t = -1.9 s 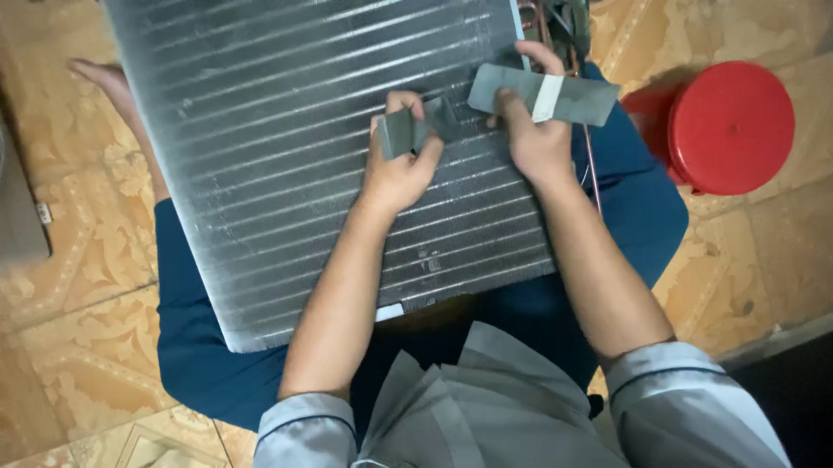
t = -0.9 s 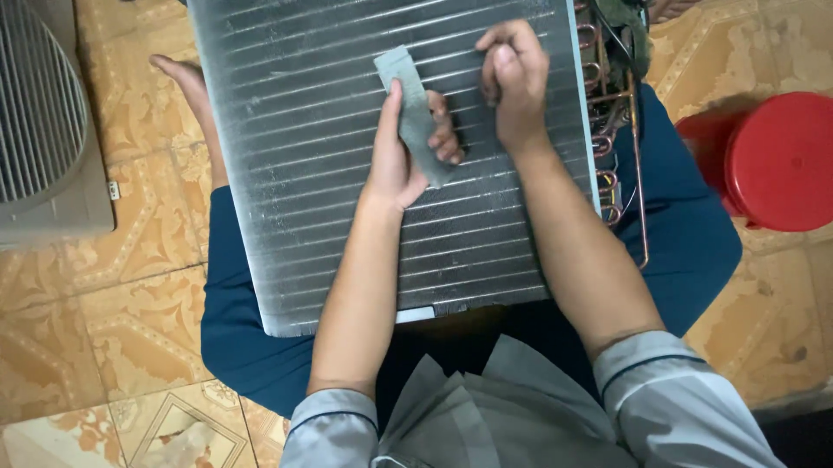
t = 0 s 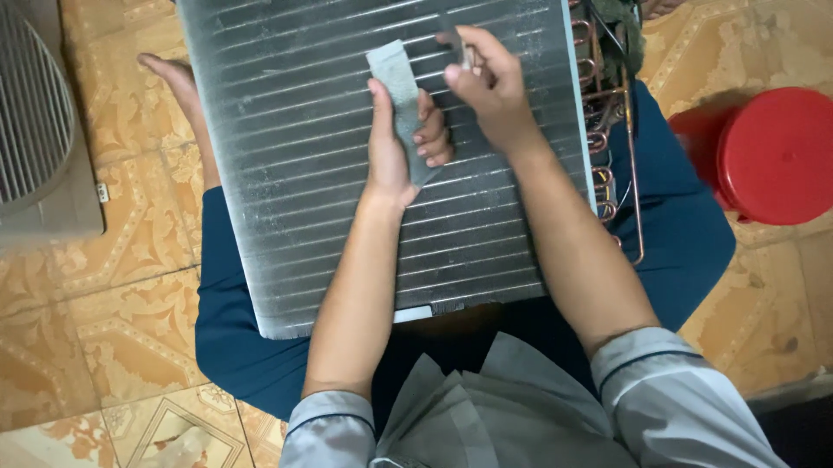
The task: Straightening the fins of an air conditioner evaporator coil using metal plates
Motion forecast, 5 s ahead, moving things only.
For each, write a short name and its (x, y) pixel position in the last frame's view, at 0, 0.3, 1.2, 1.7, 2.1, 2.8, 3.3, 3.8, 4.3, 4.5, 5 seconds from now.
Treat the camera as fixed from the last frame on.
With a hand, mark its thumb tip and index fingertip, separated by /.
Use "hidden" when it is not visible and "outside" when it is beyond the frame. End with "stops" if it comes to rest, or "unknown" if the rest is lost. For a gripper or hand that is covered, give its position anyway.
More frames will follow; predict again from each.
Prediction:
plain gray metal plate: (405, 110) (399, 109) (390, 120) (445, 146) (460, 143) (466, 145) (464, 146) (464, 147) (463, 147) (464, 147) (470, 149)
gray metal plate with white tape band: (457, 45) (479, 39) (559, 26) (633, 86) (605, 110) (569, 137) stops
left hand: (362, 86)/(419, 120) (350, 92)/(420, 108) (387, 106)/(412, 103) (457, 140)/(467, 125) (485, 144)/(471, 129) (486, 150)/(471, 128) (486, 150)/(467, 127) (488, 146)/(466, 126) (484, 147)/(464, 126) (487, 151)/(464, 126) (483, 155)/(467, 130)
right hand: (448, 74)/(440, 38) (453, 64)/(448, 20) (564, 11)/(518, 11) (586, 99)/(595, 53) (558, 124)/(580, 90) (544, 146)/(563, 116) stops

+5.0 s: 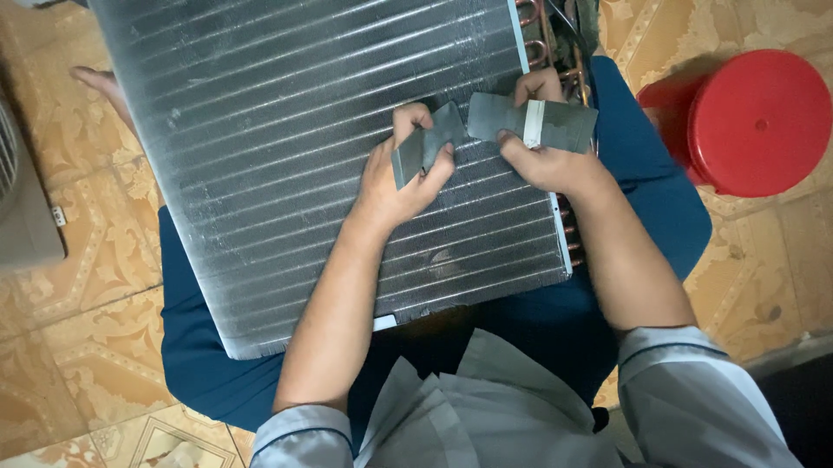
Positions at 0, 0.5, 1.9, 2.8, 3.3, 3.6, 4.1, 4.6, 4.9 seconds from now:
right hand: (509, 135)/(521, 99) (500, 145)/(517, 106) (502, 141)/(515, 104) (500, 141)/(516, 105) (502, 142)/(515, 106) (501, 142)/(515, 108) (500, 142)/(514, 109) (501, 145)/(508, 108) (502, 145)/(500, 107)

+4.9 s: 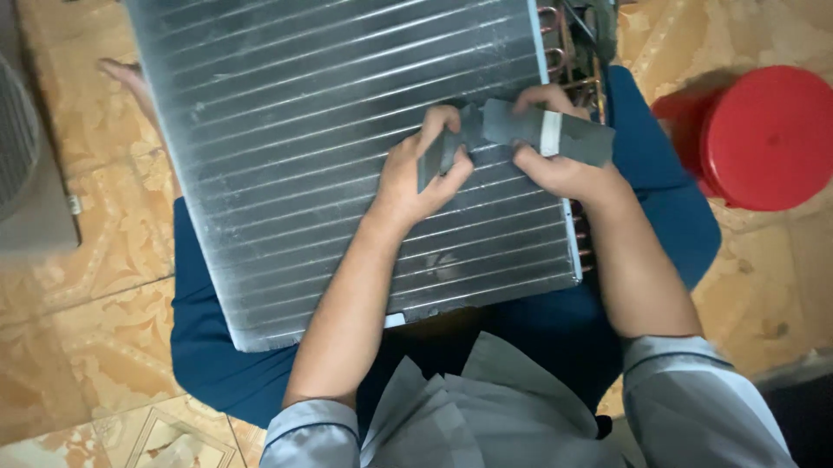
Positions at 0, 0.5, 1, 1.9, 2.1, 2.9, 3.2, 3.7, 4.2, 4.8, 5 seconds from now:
plain gray metal plate: (446, 146) (449, 142) (451, 139) (449, 137) (452, 136) (433, 135) stops
gray metal plate with white tape band: (548, 133) (547, 135) (550, 132) (548, 133) (545, 133) (563, 119) (570, 115) (557, 121) (551, 124) (644, 95) (581, 117)
left hand: (461, 157)/(452, 124) (461, 148)/(450, 123) (460, 148)/(448, 120) (460, 147)/(450, 118) (460, 147)/(451, 115) (452, 149)/(445, 115) (443, 139)/(433, 111) (445, 140)/(439, 114) (448, 151)/(451, 115) (451, 145)/(446, 115) (455, 143)/(444, 116)
right hand: (521, 149)/(521, 111) (518, 156)/(523, 107) (520, 155)/(524, 109) (515, 155)/(522, 109) (516, 151)/(520, 110) (524, 144)/(532, 98) (531, 139)/(536, 92) (522, 135)/(527, 93) (519, 137)/(523, 97) (605, 85)/(652, 58) (542, 121)/(560, 83)

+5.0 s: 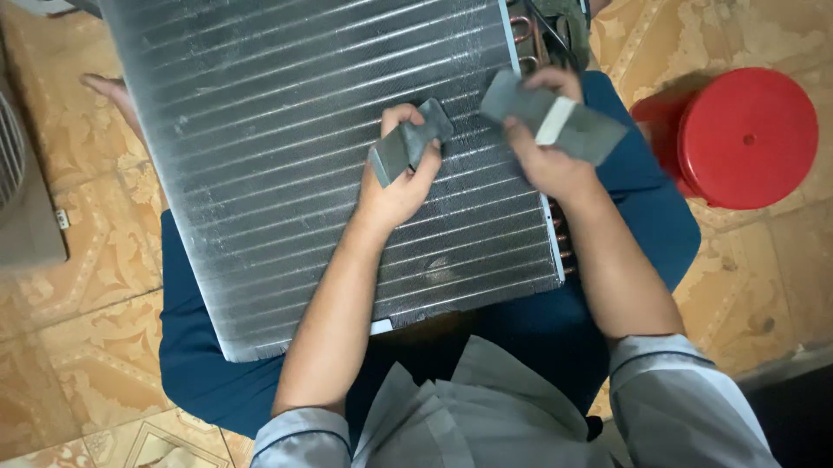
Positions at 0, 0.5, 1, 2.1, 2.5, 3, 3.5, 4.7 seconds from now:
plain gray metal plate: (410, 142) (418, 145) (418, 144) (413, 149) (410, 148) (413, 146) (423, 148) (427, 147)
gray metal plate with white tape band: (553, 118) (519, 133) (517, 135) (537, 126) (536, 125) (530, 129) (521, 138) (506, 149)
left hand: (433, 147)/(421, 121) (438, 156)/(430, 127) (438, 156)/(430, 127) (430, 164)/(423, 135) (427, 160)/(422, 136) (435, 153)/(426, 126) (439, 154)/(435, 131) (441, 156)/(433, 130)
right hand: (517, 123)/(531, 86) (486, 145)/(491, 112) (488, 146)/(492, 121) (499, 130)/(511, 110) (502, 124)/(512, 105) (496, 130)/(500, 110) (488, 137)/(489, 120) (485, 143)/(482, 132)

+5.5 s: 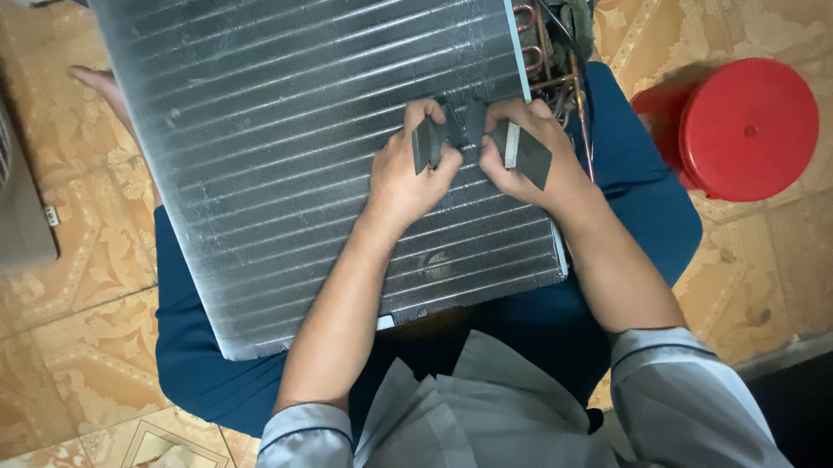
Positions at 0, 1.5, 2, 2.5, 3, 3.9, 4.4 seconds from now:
plain gray metal plate: (431, 138) (412, 138) (415, 139) (416, 139) (415, 141) (412, 142) (390, 133)
gray metal plate with white tape band: (510, 144) (541, 117) (519, 132) (513, 137) (511, 139) (518, 130) (535, 112)
left hand: (444, 151)/(436, 119) (430, 146)/(425, 119) (431, 150)/(426, 126) (431, 151)/(426, 127) (431, 154)/(426, 127) (431, 151)/(426, 127) (413, 125)/(401, 108)
right hand: (490, 134)/(485, 125) (509, 122)/(515, 100) (481, 141)/(487, 123) (482, 148)/(484, 121) (479, 144)/(483, 119) (473, 145)/(478, 119) (484, 114)/(491, 74)

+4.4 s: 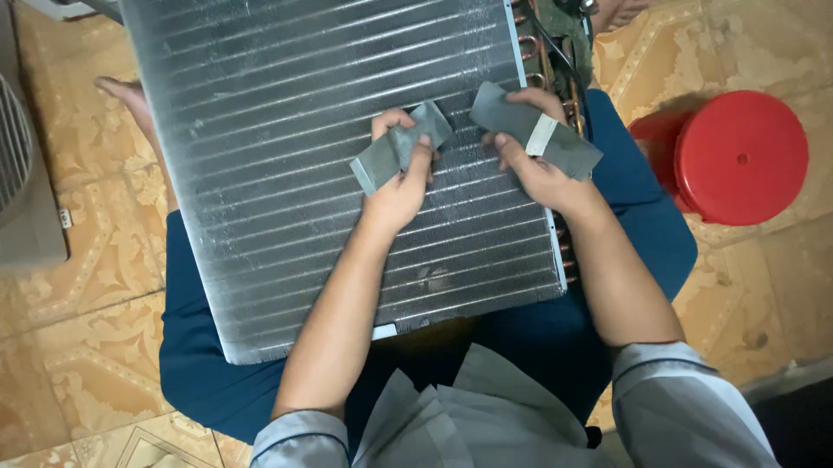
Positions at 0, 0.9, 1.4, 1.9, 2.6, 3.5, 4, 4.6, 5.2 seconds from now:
plain gray metal plate: (401, 147) (413, 151) (419, 150) (422, 152) (424, 153) (426, 151) (424, 152) stops
gray metal plate with white tape band: (538, 133) (523, 126) (527, 128) (519, 130) (517, 130) (514, 131) (515, 133) (570, 111) (546, 120)
left hand: (423, 141)/(413, 125) (431, 155)/(430, 132) (437, 154)/(435, 128) (439, 157)/(437, 132) (438, 161)/(439, 131) (441, 161)/(441, 126) (439, 160)/(441, 132) (441, 162)/(438, 135) (435, 159)/(436, 134)
right hand: (490, 133)/(498, 96) (490, 140)/(498, 111) (501, 141)/(494, 110) (496, 145)/(488, 112) (494, 144)/(484, 112) (495, 144)/(480, 114) (494, 145)/(486, 125) (534, 106)/(548, 74) (527, 114)/(511, 111)

